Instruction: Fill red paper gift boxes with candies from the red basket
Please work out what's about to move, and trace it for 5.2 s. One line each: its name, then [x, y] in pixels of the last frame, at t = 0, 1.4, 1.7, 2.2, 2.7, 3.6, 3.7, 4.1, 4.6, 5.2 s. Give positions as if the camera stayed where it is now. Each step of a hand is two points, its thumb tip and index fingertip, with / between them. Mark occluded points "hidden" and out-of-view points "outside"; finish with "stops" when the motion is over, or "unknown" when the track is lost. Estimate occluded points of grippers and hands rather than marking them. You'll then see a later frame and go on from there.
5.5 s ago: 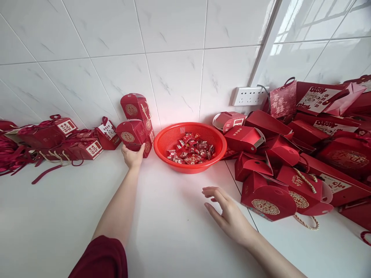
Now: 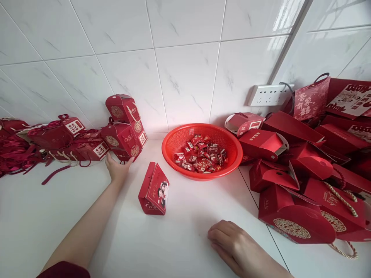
small red gift box with couple picture: [154, 189] [154, 189] [154, 189] [152, 145] [146, 135] [149, 134] stops
red gift box with rounded flaps and gold emblem: [294, 215] [294, 215] [294, 215] [294, 215] [294, 215] [292, 211] [300, 222] [213, 210] [203, 214] [208, 222]
left hand: [131, 158]/[109, 153] [125, 182]/[124, 171] [162, 217]/[144, 209] [157, 161]/[154, 147] [156, 152]/[152, 147] [165, 178]/[164, 170] [169, 184]/[170, 176] [196, 224]/[203, 209] [194, 217]/[195, 196] [198, 221]/[197, 199]
right hand: [218, 243]/[212, 247] [222, 245]/[222, 254] [222, 244]/[220, 251] [223, 242]/[220, 248] [223, 242]/[218, 245] [300, 218]/[295, 198] [310, 223]/[299, 208] [230, 241]/[225, 234] [231, 266]/[221, 250] [217, 266]/[213, 241]

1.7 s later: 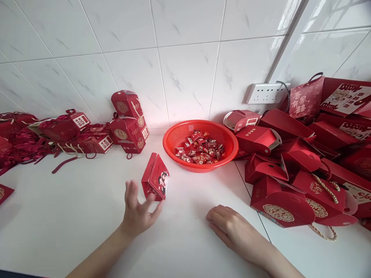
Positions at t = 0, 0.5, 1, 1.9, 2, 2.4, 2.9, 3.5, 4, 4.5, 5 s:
small red gift box with couple picture: [155, 178] [153, 139] [148, 130] [151, 129] stops
red gift box with rounded flaps and gold emblem: [281, 202] [281, 202] [281, 202] [279, 197] [285, 207] [208, 194] [199, 200] [203, 207] [204, 203] [206, 205] [208, 195]
left hand: [162, 201]/[146, 189] [158, 154]/[155, 141] [158, 146]/[154, 142] [166, 170]/[165, 162] [169, 174]/[170, 167] [191, 204]/[198, 192] [190, 200]/[192, 183] [193, 203]/[194, 186] [193, 201]/[200, 184] [198, 213]/[203, 199] [189, 217]/[197, 198]
right hand: [215, 224]/[213, 230] [216, 223]/[212, 227] [216, 223]/[211, 225] [282, 200]/[280, 184] [291, 204]/[282, 192] [220, 217]/[216, 210] [220, 236]/[212, 224] [208, 239]/[206, 220] [229, 196]/[237, 207] [219, 206]/[238, 218] [224, 198]/[242, 213]

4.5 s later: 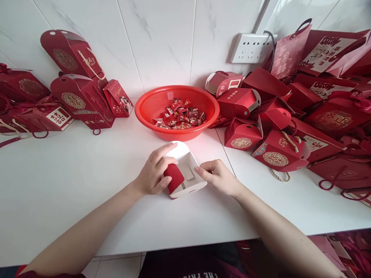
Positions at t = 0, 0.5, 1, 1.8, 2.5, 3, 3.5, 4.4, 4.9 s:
red gift box with rounded flaps and gold emblem: [183, 172] [185, 163] [181, 170] [175, 166] [172, 158] [173, 158] [177, 164] [176, 164] [171, 158]
left hand: [172, 178]/[178, 166] [162, 184]/[171, 164] [169, 174]/[164, 144] [173, 191]/[164, 148] [168, 179]/[152, 140] [168, 178]/[154, 140] [169, 183]/[160, 143] [170, 187]/[160, 149] [167, 175]/[158, 144]
right hand: [194, 169]/[212, 177] [199, 162]/[215, 172] [193, 179]/[207, 191] [193, 170]/[205, 179] unknown

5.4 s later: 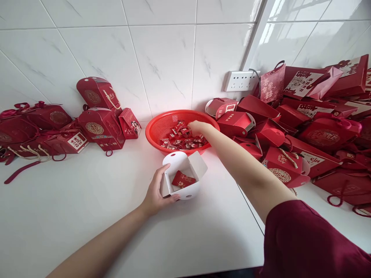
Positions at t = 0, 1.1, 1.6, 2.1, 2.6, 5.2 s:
red gift box with rounded flaps and gold emblem: [181, 177] [183, 180] [182, 181] [183, 180] [191, 192] [185, 178]
left hand: [180, 195]/[170, 165] [180, 198]/[173, 167] [180, 198]/[173, 168] [180, 199]/[173, 168] [186, 218]/[181, 185] [179, 196]/[174, 165]
right hand: [188, 136]/[188, 133] [197, 146]/[197, 143] [198, 147]/[198, 144] [195, 136]/[196, 131] [195, 148]/[194, 145] unknown

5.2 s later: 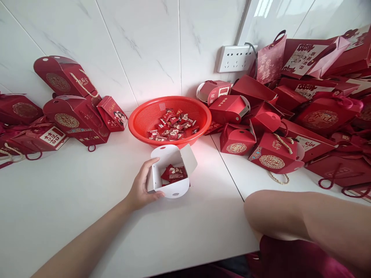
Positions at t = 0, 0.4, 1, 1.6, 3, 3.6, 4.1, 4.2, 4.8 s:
red gift box with rounded flaps and gold emblem: [171, 172] [172, 182] [169, 188] [173, 178] stops
left hand: [165, 193]/[159, 159] [161, 205]/[153, 162] [157, 204]/[151, 178] [166, 196]/[169, 178] [169, 197]/[171, 178] [169, 197]/[171, 177] [170, 197]/[172, 176] [173, 198]/[172, 174] [175, 199]/[170, 169]

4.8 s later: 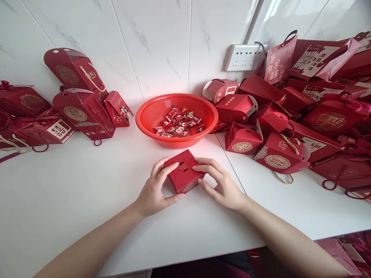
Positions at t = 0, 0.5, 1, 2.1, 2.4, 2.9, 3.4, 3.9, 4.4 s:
red gift box with rounded flaps and gold emblem: [184, 172] [175, 171] [83, 136] [89, 140] [88, 140] [84, 139] stops
red gift box with red cord handle: [243, 139] [243, 139] [243, 139] [243, 139] [243, 139] [243, 139] [244, 139] [194, 184] [194, 181]
left hand: [182, 193]/[178, 163] [170, 188]/[174, 170] [93, 148]/[69, 136] [101, 152]/[75, 138] [102, 151]/[75, 138] [102, 147]/[68, 133] [166, 181]/[180, 178] [172, 192]/[183, 179] [172, 186]/[181, 170]
right hand: [200, 180]/[193, 170] [201, 183]/[193, 171] [202, 183]/[194, 174] [201, 190]/[190, 180] [201, 191]/[190, 180] [224, 156]/[221, 148] [258, 138]/[257, 131] [211, 176]/[205, 159] [203, 191]/[200, 173]

